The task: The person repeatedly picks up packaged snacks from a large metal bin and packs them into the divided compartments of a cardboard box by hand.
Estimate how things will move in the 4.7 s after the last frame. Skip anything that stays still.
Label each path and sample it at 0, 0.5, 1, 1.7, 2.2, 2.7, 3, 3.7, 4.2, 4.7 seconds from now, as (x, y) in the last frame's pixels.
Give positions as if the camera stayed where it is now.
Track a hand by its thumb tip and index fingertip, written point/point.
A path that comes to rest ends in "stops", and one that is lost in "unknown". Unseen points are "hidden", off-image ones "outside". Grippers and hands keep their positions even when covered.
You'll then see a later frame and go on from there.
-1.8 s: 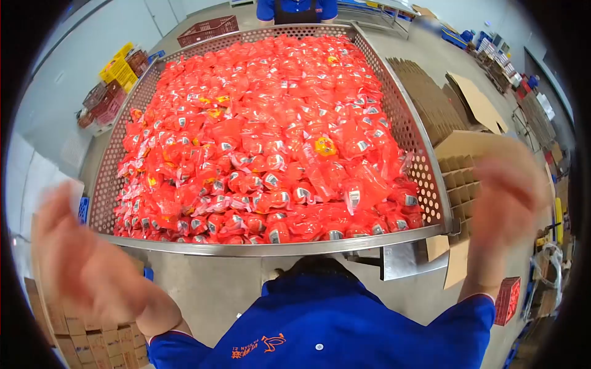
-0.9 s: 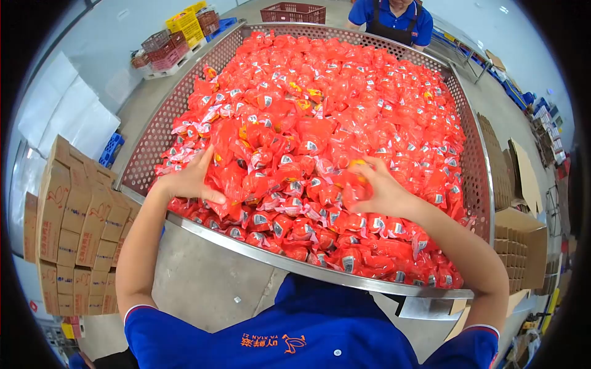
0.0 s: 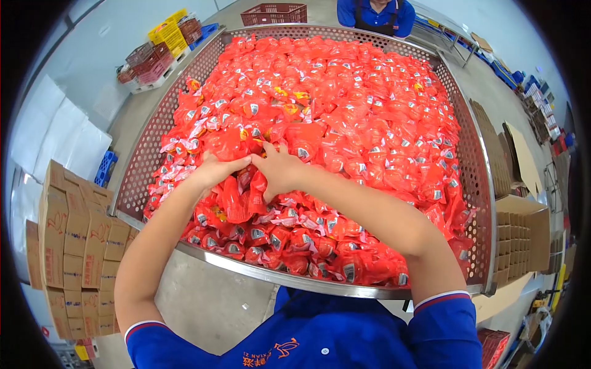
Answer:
bunch of red snack packets: (242, 180) (264, 183) (246, 214) (260, 211) (263, 178) (275, 143) (280, 107) (355, 130) (527, 182) (517, 236)
left hand: (246, 158)/(231, 151) (263, 170)/(262, 171) (197, 233)/(202, 172) (246, 233)/(244, 167) (258, 199)/(260, 163) (265, 146)/(263, 128) (286, 142)/(274, 62) (342, 154)/(335, 107) (514, 152)/(505, 146) (527, 239)/(522, 224)
right hand: (269, 205)/(253, 158) (271, 202)/(269, 158) (301, 243)/(281, 175) (291, 228)/(269, 169) (273, 204)/(268, 159) (290, 108)/(264, 128) (307, 93)/(273, 75) (377, 128)/(357, 90) (549, 146)/(515, 155) (535, 236)/(524, 226)

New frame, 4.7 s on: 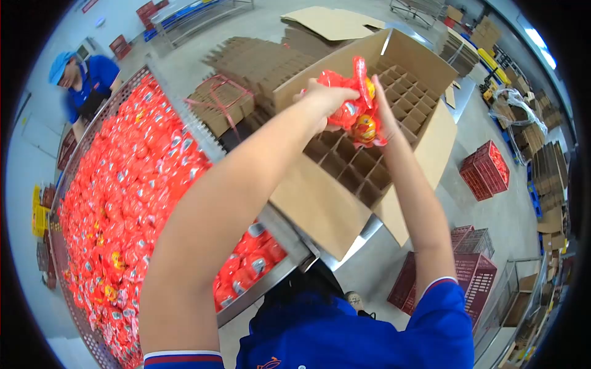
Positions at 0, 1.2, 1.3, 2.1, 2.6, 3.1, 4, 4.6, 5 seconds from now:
bunch of red snack packets: (353, 103) hidden hidden (335, 114) stops
bunch of red snack packets: hidden hidden hidden hidden (184, 263) (177, 269) (174, 262) (167, 268) (117, 247)
left hand: (360, 95)/(340, 88) (116, 288)/(93, 268) (119, 293)/(95, 274) (104, 291)/(99, 286) (163, 287)/(143, 260) (168, 290)/(149, 238) (178, 287)/(157, 233) (170, 280)/(153, 241) (121, 259)/(105, 215)
right hand: (376, 76)/(343, 87) (138, 230)/(122, 201) (158, 223)/(145, 183) (168, 270)/(150, 235) (240, 231)/(208, 200) (238, 294)/(194, 247) (202, 286)/(169, 221) (183, 287)/(161, 234) (148, 277)/(105, 209)

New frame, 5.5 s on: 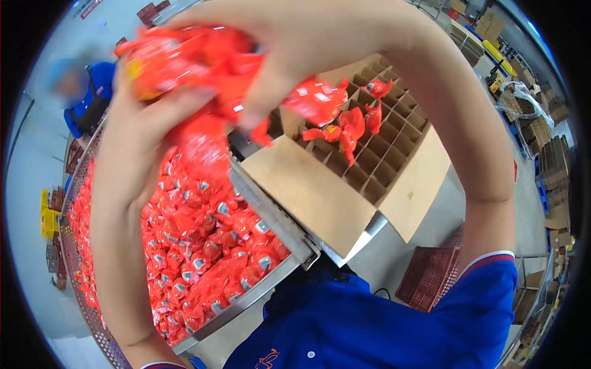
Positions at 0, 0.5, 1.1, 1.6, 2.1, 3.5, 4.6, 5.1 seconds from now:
bunch of red snack packets: (199, 88) (372, 85) hidden hidden hidden hidden hidden hidden
red snack packet: hidden hidden (374, 113) (386, 143) (367, 163) stops
red snack packet: hidden hidden hidden hidden (393, 136) (390, 148) (377, 145) (377, 145)
red snack packet: hidden hidden hidden hidden (354, 140) (354, 140) (361, 165) (358, 173)
red snack packet: hidden hidden hidden hidden (370, 116) (370, 116) (384, 116) (383, 135)
left hand: (200, 90)/(177, 41) (376, 88)/(351, 54) (335, 162)/(338, 133) (323, 178)/(328, 164) (336, 201)/(343, 180) (404, 202)/(406, 192) (364, 167)/(355, 169) (372, 192)/(363, 179)
right hand: (193, 180)/(179, 89) (377, 93)/(373, 62) (378, 96)/(379, 81) (388, 152)/(383, 128) (373, 162)/(368, 159) (393, 148)/(386, 146) (393, 124)/(387, 108) (392, 135)/(382, 129)

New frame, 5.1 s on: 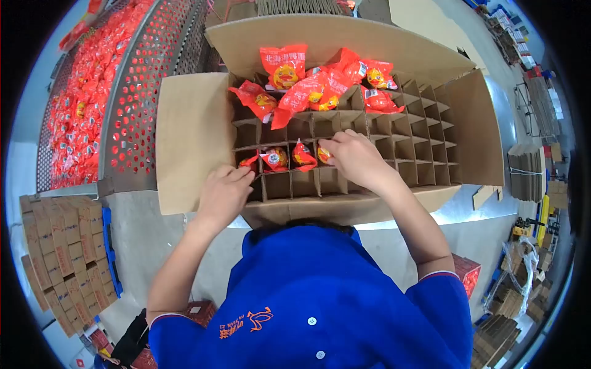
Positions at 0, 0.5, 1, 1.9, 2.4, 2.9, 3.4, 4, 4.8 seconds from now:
red snack packet: (256, 100) (256, 100) (256, 95) (253, 127) (244, 136) (247, 137) (243, 134) hidden hidden
red snack packet: hidden hidden (343, 76) (354, 113) (292, 113) (299, 126) stops
red snack packet: (293, 101) (293, 101) (293, 101) (293, 101) (293, 101) (293, 101) (295, 91) (270, 112) (280, 119)
red snack packet: (325, 94) (325, 94) (325, 94) (325, 94) (325, 94) (325, 94) (326, 96) (320, 127) (321, 122)
left hand: (248, 193)/(251, 174) (239, 169)/(241, 161) (261, 112)/(265, 87) (265, 133)/(251, 121) (243, 142)/(241, 129) (246, 141)/(245, 128) (300, 100)/(289, 84) (277, 119)/(269, 108) (277, 133)/(272, 121)
right hand: (333, 162)/(327, 145) (327, 152)/(334, 150) (330, 88)/(353, 69) (349, 125)/(364, 112) (308, 127)/(295, 108) (289, 139)/(305, 135) (329, 95)/(335, 89) (319, 134)/(324, 116) (321, 121)/(326, 108)

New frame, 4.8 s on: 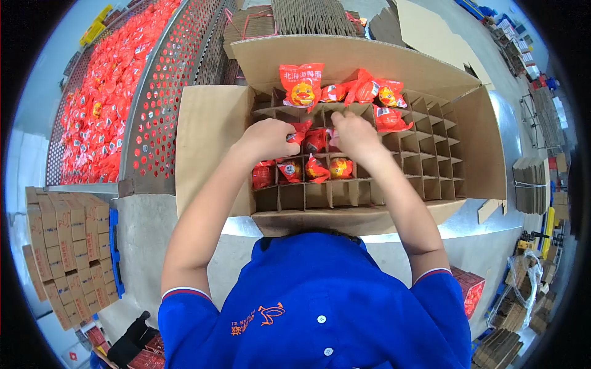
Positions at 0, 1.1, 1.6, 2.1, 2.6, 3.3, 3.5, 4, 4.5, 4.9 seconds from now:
red snack packet: (297, 134) (290, 146) stops
red snack packet: (301, 85) (306, 76) (284, 108) (286, 116) stops
red snack packet: (333, 93) (333, 93) (333, 93) (321, 90) (283, 89) (285, 94) stops
red snack packet: (363, 88) (363, 88) (363, 88) (363, 88) (363, 88) (363, 88) (362, 86) (304, 87) (312, 94) (309, 95)
red snack packet: (391, 94) (391, 94) (391, 94) (391, 94) (391, 94) (391, 94) (391, 94) (391, 94) (384, 88) (405, 77)
left hand: (294, 147)/(289, 136) (291, 133)/(287, 118) (280, 123)/(279, 116) (278, 117)/(277, 113) (277, 98)/(267, 85) (291, 100)/(279, 87) (292, 97)/(284, 89) (299, 102)/(292, 78) (322, 102)/(318, 92) (400, 132)/(399, 119)
right hand: (335, 137)/(340, 125) (301, 100)/(307, 78) (298, 122)/(291, 110) (328, 94)/(326, 82) (287, 97)/(287, 81) (318, 102)/(322, 96) (366, 93)/(380, 81) (312, 93)/(315, 74) (387, 93)/(404, 83) (404, 78)/(423, 71)

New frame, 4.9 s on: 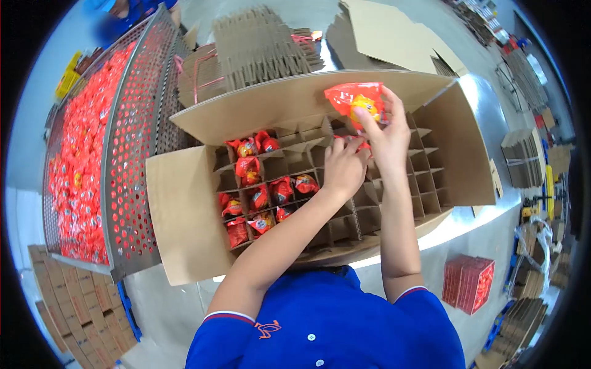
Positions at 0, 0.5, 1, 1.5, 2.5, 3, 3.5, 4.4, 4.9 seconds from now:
red snack packet: (360, 104) (297, 124) (283, 134) (284, 141) hidden hidden hidden hidden hidden
red snack packet: (353, 145) (213, 150) (221, 157) (222, 155) hidden hidden hidden hidden hidden
bunch of red snack packets: hidden hidden hidden hidden hidden hidden hidden (58, 195) (55, 211)
left hand: (367, 162)/(364, 148) (204, 147)/(201, 147) (238, 172)/(223, 165) (219, 161)/(220, 155) (198, 334)/(197, 329) (116, 307)/(110, 301) (48, 237)/(47, 232) (58, 208)/(56, 192) (53, 228)/(57, 211)
right hand: (357, 110)/(380, 92) (298, 137)/(300, 116) (291, 130)/(289, 124) (344, 197)/(342, 189) (226, 190)/(246, 173) (111, 213)/(98, 191) (99, 219)/(99, 198) (62, 199)/(57, 182) (61, 218)/(55, 202)

